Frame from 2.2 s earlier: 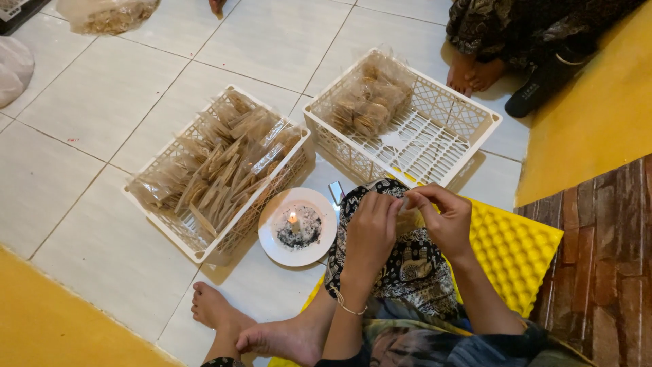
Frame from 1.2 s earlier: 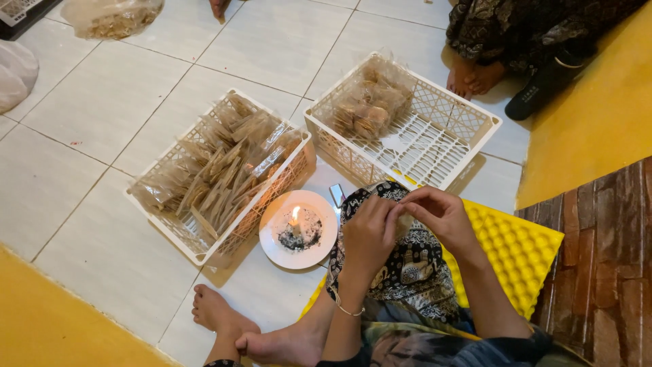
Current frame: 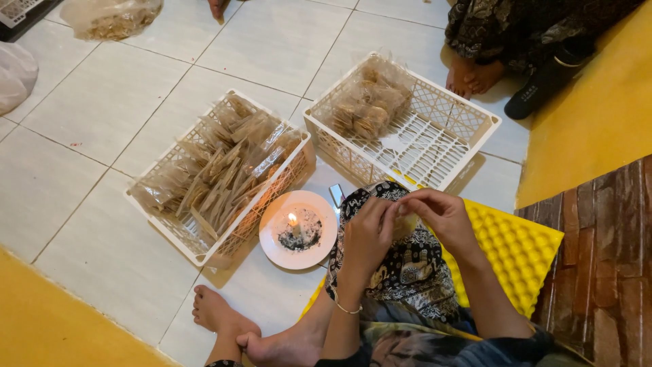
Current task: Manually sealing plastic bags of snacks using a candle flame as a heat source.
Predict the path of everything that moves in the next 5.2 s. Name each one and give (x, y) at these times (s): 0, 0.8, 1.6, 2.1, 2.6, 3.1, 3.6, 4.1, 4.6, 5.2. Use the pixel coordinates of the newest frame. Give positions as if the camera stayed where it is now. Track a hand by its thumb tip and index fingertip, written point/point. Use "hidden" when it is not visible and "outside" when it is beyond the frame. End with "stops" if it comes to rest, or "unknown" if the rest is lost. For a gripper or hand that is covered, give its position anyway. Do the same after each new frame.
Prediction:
clear plastic bag of round crackers: (404, 223) (399, 222) (393, 216) (394, 215) (391, 218) (383, 218) (387, 218) (390, 219) (386, 221) (380, 234)
left hand: (395, 204)/(397, 214) (382, 203)/(386, 211) (362, 197)/(370, 203) (361, 195)/(362, 213) (360, 195)/(350, 218) (352, 193)/(342, 217) (363, 191)/(364, 192) (383, 199)/(378, 198) (371, 195)/(382, 215) (370, 205)/(381, 225)
right hand: (410, 201)/(399, 201) (415, 193)/(408, 193) (410, 189)/(405, 188) (413, 186)/(408, 185) (410, 190)/(404, 189) (404, 192)/(399, 192) (391, 198)/(384, 195) (393, 196)/(385, 194) (392, 198)/(381, 189) (385, 215)/(377, 214)

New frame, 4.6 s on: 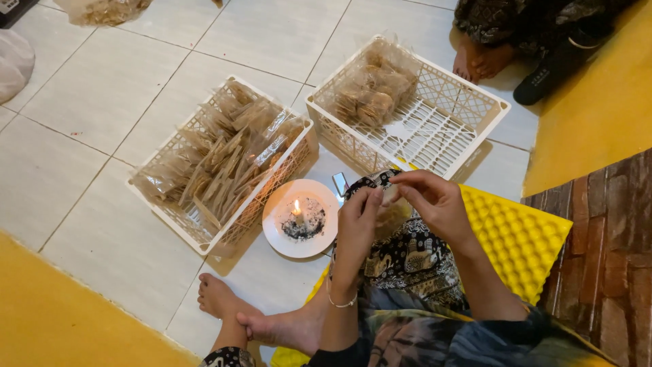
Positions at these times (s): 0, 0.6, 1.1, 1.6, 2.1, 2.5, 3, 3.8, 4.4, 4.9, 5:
clear plastic bag of round crackers: (392, 211) (386, 225) (388, 216) (395, 213) (390, 214) (395, 214) (398, 209) (401, 229) (404, 223) (408, 204) (411, 203)
left hand: (377, 184)/(388, 205) (376, 195)/(387, 215) (381, 193)/(383, 195) (383, 194)/(388, 193) (374, 192)/(382, 193) (381, 194)/(387, 195) (387, 188)/(388, 192) (392, 196)/(395, 201) (397, 199)/(395, 203) (370, 192)/(372, 179) (371, 190)/(371, 176)
right hand: (399, 188)/(388, 179) (391, 205)/(384, 204) (391, 203)/(385, 206) (396, 189)/(389, 176) (398, 188)/(386, 186) (396, 190)/(389, 189) (402, 181)/(395, 181) (402, 188)/(394, 207) (418, 180)/(414, 202) (448, 158)/(436, 187) (455, 156)/(442, 186)

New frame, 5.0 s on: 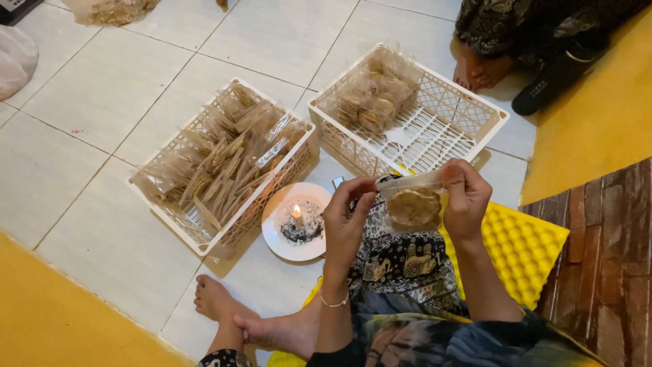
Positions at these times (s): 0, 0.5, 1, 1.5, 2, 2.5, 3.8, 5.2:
clear plastic bag of round crackers: (412, 205) (408, 207) (410, 208) (401, 209) (401, 220) (400, 221) (404, 221) (409, 220)
left hand: (373, 191)/(373, 177) (373, 186)/(375, 185) (385, 187)/(381, 185) (368, 182)/(371, 183) (388, 187)/(387, 194) (386, 189)/(384, 199) (390, 193)/(395, 205) (391, 196)/(396, 200)
right hand: (456, 160)/(442, 189) (447, 164)/(432, 189) (446, 164)/(432, 187) (433, 165)/(425, 192) (397, 183)/(401, 201) (404, 179)/(406, 203) (413, 184)/(397, 200) (430, 172)/(422, 197)

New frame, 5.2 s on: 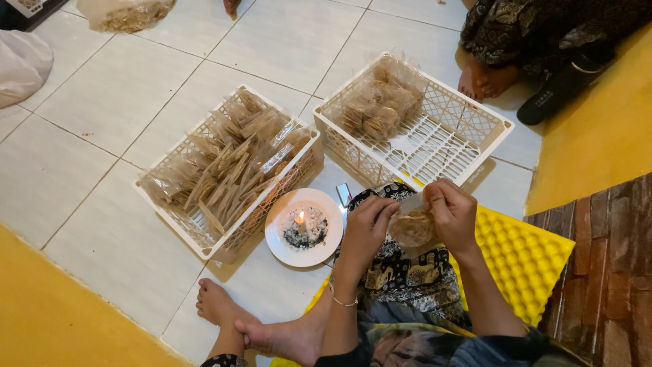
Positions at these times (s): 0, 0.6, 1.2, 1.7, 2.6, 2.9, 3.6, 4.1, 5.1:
clear plastic bag of round crackers: (413, 226) (415, 224) (413, 223) (411, 224) (416, 237) (416, 234) (426, 240) (427, 238) (442, 219)
left hand: (394, 202)/(400, 207) (390, 203)/(392, 207) (381, 200)/(382, 210) (376, 196)/(377, 210) (404, 204)/(403, 199) (405, 202)/(403, 211) (419, 208)/(420, 217) (413, 201)/(417, 211) (457, 185)/(451, 191)
right hand: (434, 179)/(426, 204) (440, 175)/(432, 202) (443, 174)/(433, 201) (446, 176)/(433, 202) (409, 195)/(403, 213) (418, 191)/(410, 214) (428, 194)/(422, 216) (423, 201)/(417, 201) (462, 181)/(452, 182)

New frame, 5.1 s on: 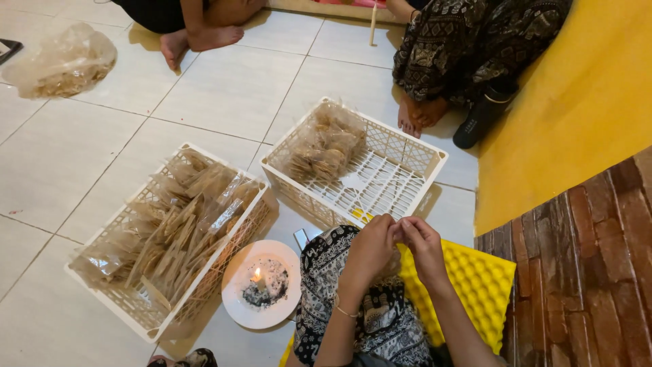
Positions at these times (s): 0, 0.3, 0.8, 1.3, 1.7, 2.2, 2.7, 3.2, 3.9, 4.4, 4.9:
clear plastic bag of round crackers: (390, 263) (381, 264) (375, 275) (363, 283) (362, 286) (364, 278) (364, 278) (347, 275) (326, 266) (328, 263) (333, 263)
left hand: (397, 228)/(393, 235) (387, 228)/(385, 237) (376, 247)/(374, 254) (351, 260)/(355, 269) (356, 266)/(354, 275) (347, 262)/(355, 270) (346, 266)/(343, 272) (307, 256)/(316, 265) (297, 257)/(303, 240) (293, 258)/(297, 252) (299, 252)/(304, 251)
right hand: (404, 221)/(396, 223) (394, 226)/(386, 224) (384, 235)/(376, 242) (367, 244)/(360, 249) (359, 257)/(354, 256) (378, 247)/(375, 248) (383, 244)/(379, 245) (363, 240)/(360, 240) (340, 232)/(338, 231) (338, 228)/(337, 228) (347, 234)/(339, 229)

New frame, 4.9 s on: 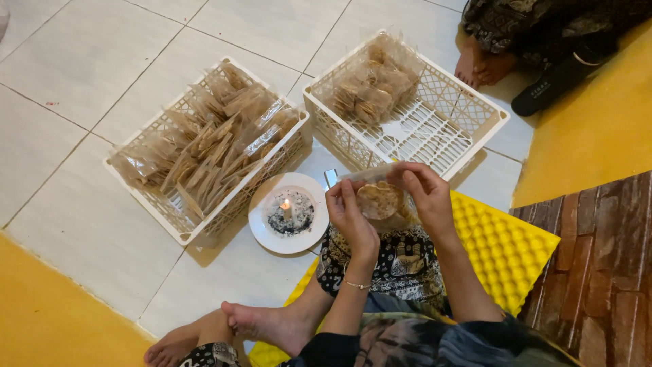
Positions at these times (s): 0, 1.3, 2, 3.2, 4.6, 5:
clear plastic bag of round crackers: (379, 200) (299, 247) (297, 244) (297, 244) (300, 240) (299, 236)
left hand: (344, 183)/(348, 184) (263, 242)/(267, 245) (262, 238)/(267, 241) (262, 238)/(265, 241) (266, 229)/(270, 233) (270, 220)/(271, 223)
right hand: (402, 172)/(392, 167) (286, 215)/(286, 217) (286, 212)/(287, 214) (286, 211)/(286, 213) (294, 208)/(294, 211) (306, 203)/(304, 206)

